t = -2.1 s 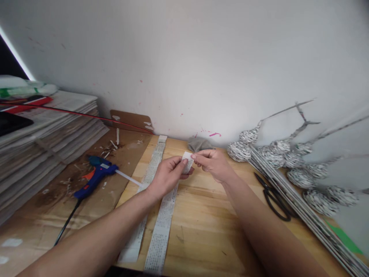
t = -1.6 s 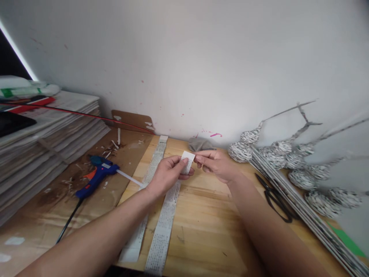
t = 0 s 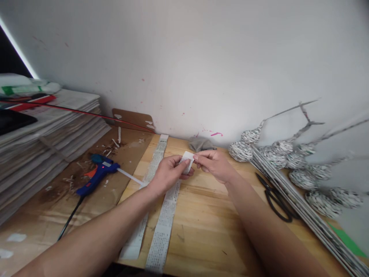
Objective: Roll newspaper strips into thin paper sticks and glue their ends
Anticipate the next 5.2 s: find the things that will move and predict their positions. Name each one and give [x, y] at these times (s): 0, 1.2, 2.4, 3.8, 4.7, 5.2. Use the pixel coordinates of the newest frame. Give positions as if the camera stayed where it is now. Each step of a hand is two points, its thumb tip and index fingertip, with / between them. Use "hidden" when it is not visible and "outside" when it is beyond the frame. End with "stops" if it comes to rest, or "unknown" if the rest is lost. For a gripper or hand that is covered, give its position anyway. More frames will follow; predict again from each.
right hand: [194, 156]/[194, 164] [194, 154]/[192, 158] stops

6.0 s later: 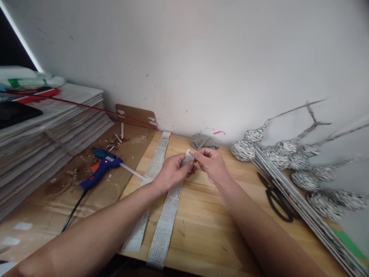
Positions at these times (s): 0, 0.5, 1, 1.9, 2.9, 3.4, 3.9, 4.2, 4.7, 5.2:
left hand: [196, 162]/[195, 165] [193, 158]/[194, 162] [192, 157]/[194, 161] [193, 165]/[195, 163] [195, 159]/[195, 163] [199, 165]/[197, 162] [198, 161]/[197, 167] [200, 166]/[198, 169] [200, 164]/[199, 172] [201, 165]/[201, 172]
right hand: [192, 151]/[196, 158] [193, 155]/[190, 156] [193, 153]/[192, 158] [193, 151]/[194, 157] [190, 155]/[188, 161] [191, 154]/[191, 156] [191, 153]/[191, 158] [191, 155]/[191, 159] [190, 156]/[194, 160] [192, 154]/[190, 153]

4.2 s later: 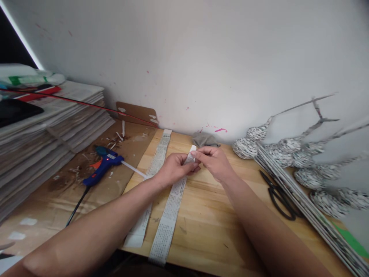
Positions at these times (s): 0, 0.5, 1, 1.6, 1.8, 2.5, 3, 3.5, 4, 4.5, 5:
left hand: [202, 164]/[200, 167] [201, 162]/[200, 170] [202, 162]/[202, 170] [203, 167]/[203, 174] [202, 165]/[204, 173] [203, 166]/[205, 171] [204, 167]/[205, 175] [205, 170]/[204, 176] [205, 172]/[203, 177] [205, 174]/[203, 179] [205, 175]/[203, 180]
right hand: [192, 152]/[192, 157] [191, 153]/[195, 158] [193, 151]/[191, 151] [190, 154]/[197, 159] [191, 155]/[193, 158] [193, 154]/[194, 158] [193, 154]/[193, 157] [194, 154]/[195, 157] [195, 152]/[200, 157] [194, 154]/[194, 158] [194, 156]/[195, 159]

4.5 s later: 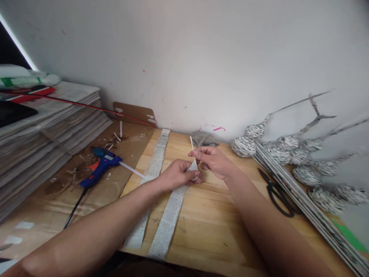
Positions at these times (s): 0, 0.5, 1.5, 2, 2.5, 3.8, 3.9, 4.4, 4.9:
right hand: [192, 153]/[192, 157] [192, 155]/[193, 158] [196, 149]/[191, 151] [196, 147]/[204, 153] [210, 134]/[207, 143] [198, 145]/[201, 151] [197, 147]/[196, 152] [196, 151]/[194, 155] [195, 151]/[201, 155]

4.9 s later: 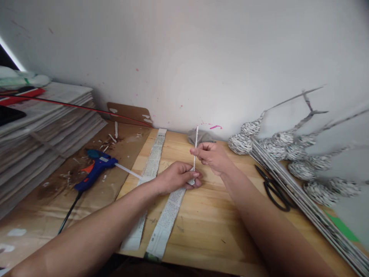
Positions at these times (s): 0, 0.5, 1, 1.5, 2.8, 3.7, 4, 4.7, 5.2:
newspaper strip with green print: [178, 195] [177, 195] [178, 195] [179, 194] [178, 195] [179, 195] [180, 195] [182, 196] [191, 189]
left hand: [203, 174]/[203, 180] [203, 174]/[203, 181] [204, 174]/[203, 183] [203, 174]/[203, 181] [203, 171]/[203, 178] [204, 174]/[203, 181] [206, 177]/[203, 184] [205, 178]/[203, 187] [206, 180]/[204, 188]
right hand: [192, 150]/[198, 154] [191, 152]/[192, 156] [193, 150]/[200, 155] [190, 155]/[193, 158] [199, 138]/[200, 141] [194, 151]/[195, 155] [196, 151]/[201, 157] [200, 150]/[200, 154] [201, 149]/[202, 155]

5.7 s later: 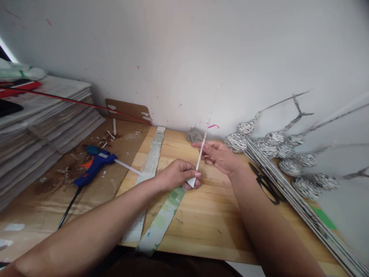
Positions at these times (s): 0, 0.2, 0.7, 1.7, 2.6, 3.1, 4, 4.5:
right hand: [201, 147]/[196, 150] [201, 147]/[201, 152] [199, 150]/[195, 154] [198, 155]/[199, 157] [200, 159]/[194, 158] [198, 156]/[202, 158] [198, 139]/[197, 144] [200, 153]/[195, 156]

